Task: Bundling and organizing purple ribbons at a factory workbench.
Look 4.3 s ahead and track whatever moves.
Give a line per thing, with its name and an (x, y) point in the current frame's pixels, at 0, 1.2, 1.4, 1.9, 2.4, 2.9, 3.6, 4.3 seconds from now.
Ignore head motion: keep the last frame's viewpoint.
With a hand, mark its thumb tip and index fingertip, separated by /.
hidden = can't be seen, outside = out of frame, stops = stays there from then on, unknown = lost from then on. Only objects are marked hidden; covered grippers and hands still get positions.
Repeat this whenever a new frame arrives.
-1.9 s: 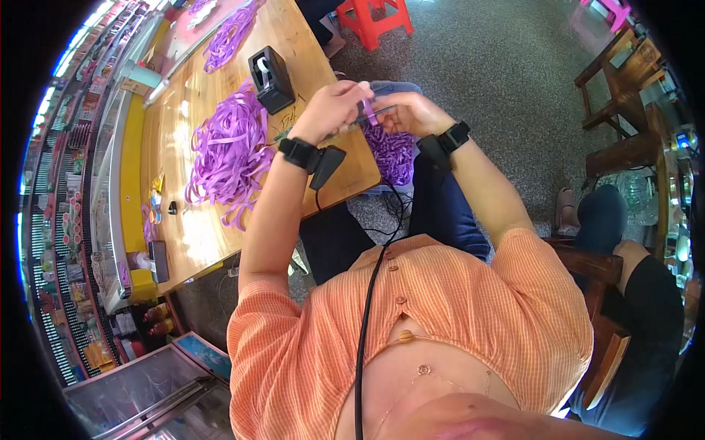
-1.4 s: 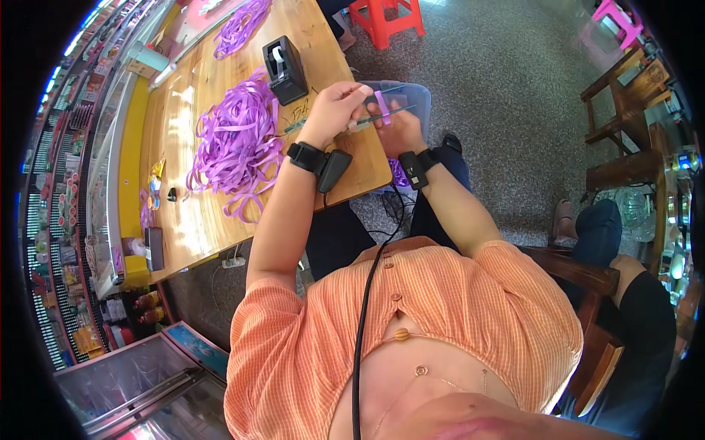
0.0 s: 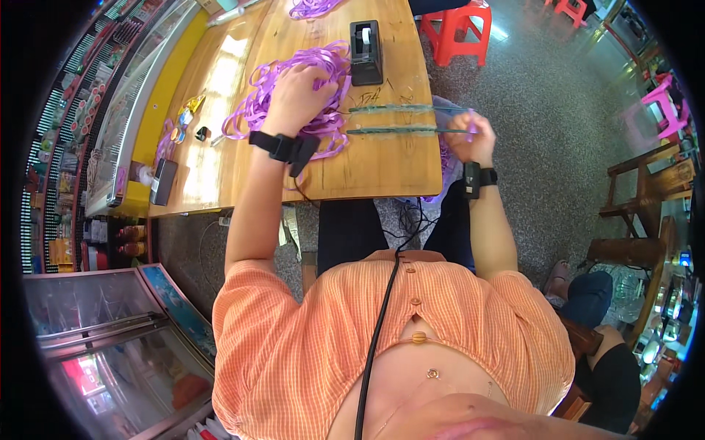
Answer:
purple ribbon: hidden (253, 34) (246, 40) (417, 67) (499, 158) (475, 117) (456, 116) (449, 164)
left hand: (332, 83)/(324, 77) outside unknown
right hand: (473, 113)/(464, 120) (506, 116)/(510, 110) (516, 108)/(519, 97) (448, 110)/(438, 94) (512, 128)/(504, 104) (479, 110)/(468, 96) (448, 124)/(440, 110) (435, 220)/(430, 225)

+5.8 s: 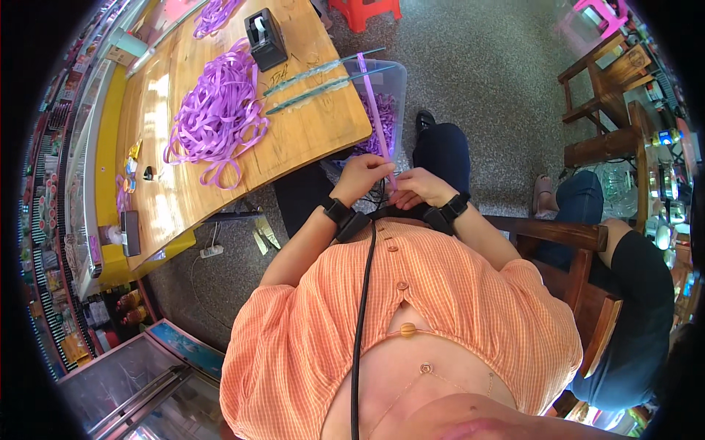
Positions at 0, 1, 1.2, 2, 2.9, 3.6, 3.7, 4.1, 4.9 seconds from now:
purple ribbon: (377, 119) (385, 125) (389, 124) (357, 43) (369, 70) (366, 74) (368, 89) (375, 94) (360, 54)
left hand: (390, 167)/(388, 167) (410, 205)/(407, 203) (410, 210)/(415, 201) (339, 15)/(340, 6) (361, 54)/(361, 54) (360, 54)/(358, 55) (358, 55)/(356, 56) (359, 54)/(358, 55) (340, 40)/(341, 37)
right hand: (394, 180)/(391, 187) (369, 91)/(365, 98) (378, 85)/(373, 88) (347, 17)/(341, 19) (368, 96)/(365, 92) (366, 106)/(366, 109) (378, 126)/(377, 127) (395, 144)/(389, 139) (350, 33)/(348, 33)

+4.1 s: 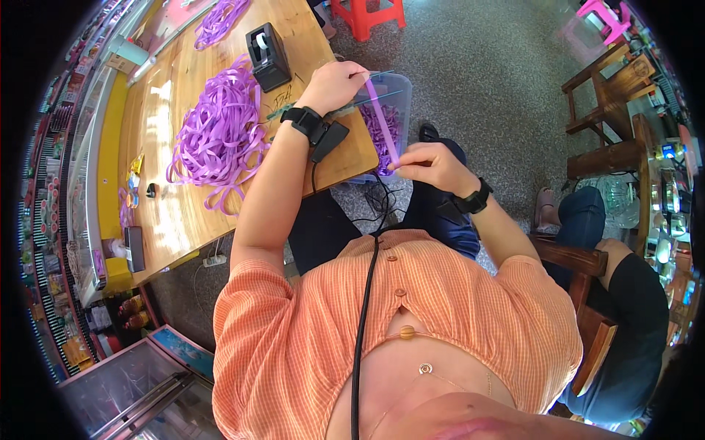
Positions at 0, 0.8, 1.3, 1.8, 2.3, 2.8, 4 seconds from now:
purple ribbon: (381, 119) (365, 75) (369, 88) (372, 89) (371, 87) (369, 86) hidden
left hand: (365, 75)/(364, 75) (345, 61)/(346, 57) (366, 77)/(367, 74) (364, 75)/(363, 77) (364, 85)/(359, 92) (377, 96)/(376, 108) (387, 109)/(391, 109)
right hand: (402, 173)/(395, 167) (356, 53)/(353, 51) (367, 63)/(363, 62) (370, 107)/(365, 109) (373, 106)/(371, 111) (365, 69)/(366, 79) (275, 72)/(283, 78)

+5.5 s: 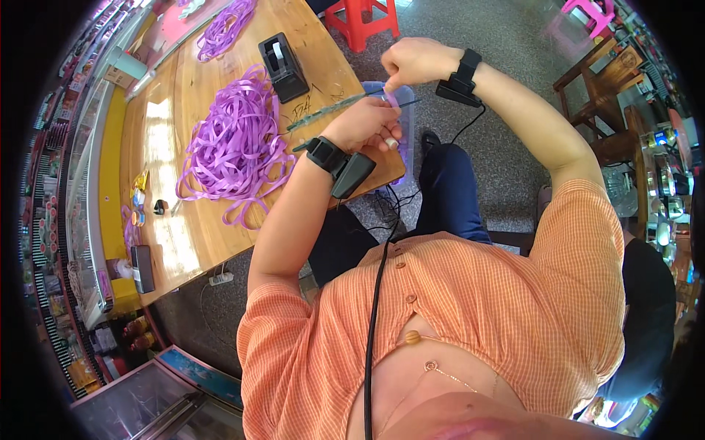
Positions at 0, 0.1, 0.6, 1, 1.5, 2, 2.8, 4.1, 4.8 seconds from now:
purple ribbon: (391, 99) (391, 97) (392, 99) (389, 98) (388, 98) (388, 99) (392, 100) (416, 93) hidden
left hand: (401, 110)/(401, 118) (403, 110)/(401, 116) (402, 110)/(401, 120) (399, 110)/(398, 120) (399, 110)/(398, 119) (399, 111)/(396, 120) (399, 111)/(398, 121) (267, 98)/(267, 110) (258, 123)/(258, 117)
right hand: (398, 86)/(406, 79) (394, 88)/(389, 87) (401, 88)/(384, 90) (406, 94)/(389, 95) (386, 99)/(369, 107) (392, 92)/(372, 100) (388, 87)/(388, 94) (413, 96)/(414, 102) (417, 85)/(416, 67)

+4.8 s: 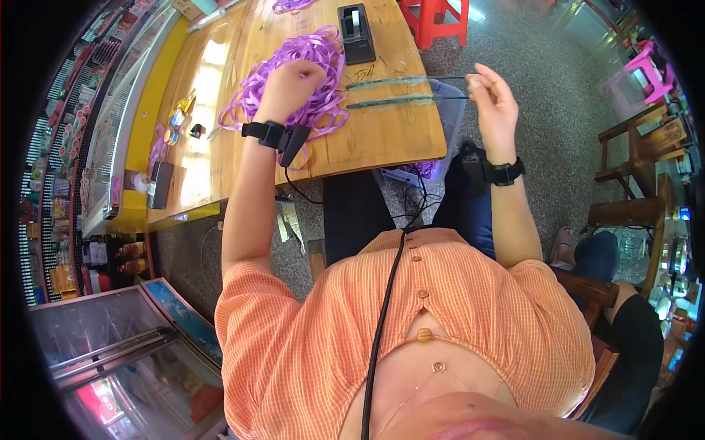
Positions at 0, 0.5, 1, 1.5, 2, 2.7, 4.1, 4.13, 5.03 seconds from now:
purple ribbon: hidden (298, 85) (324, 70) (361, 76) (423, 118) (380, 96) (419, 112) (408, 118) (501, 61)
left hand: (319, 76)/(320, 71) (304, 88)/(303, 82) (330, 67)/(328, 66) (387, 106)/(388, 97) (457, 201)/(460, 189) (283, 64)/(299, 56) (249, 133)/(280, 64) (248, 143)/(275, 77) (559, 261)/(567, 196)
right hand: (475, 83)/(477, 67) (390, 117)/(385, 106) (355, 94)/(351, 75) (375, 91)/(365, 67) (404, 87)/(392, 74) (439, 86)/(425, 79) (420, 102)/(414, 93) (420, 102)/(414, 92) (519, 67)/(510, 46)

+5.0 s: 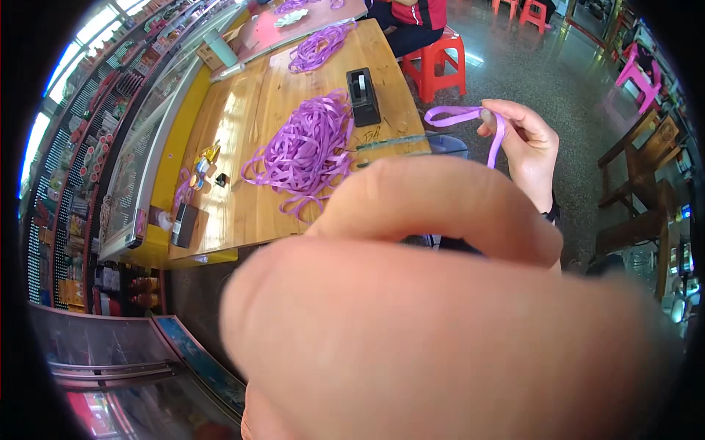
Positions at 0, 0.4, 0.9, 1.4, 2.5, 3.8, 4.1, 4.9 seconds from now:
purple ribbon: (479, 117) (493, 139) (482, 121) (484, 155) (467, 141) (444, 180) (446, 191) (448, 187)
left hand: (495, 254)/(482, 208) (490, 245)/(472, 209) (481, 163)/(473, 156) (482, 161)/(480, 164) (467, 174)/(467, 172) (440, 137)/(441, 129) (446, 148)/(447, 137) (459, 254)/(451, 253)
right hand: (495, 119)/(485, 103) (504, 121)/(495, 103) (497, 105)/(494, 91) (491, 146)/(475, 131) (469, 134)/(463, 128) (444, 225)/(445, 234) (444, 241)/(444, 249) (455, 231)/(451, 238)

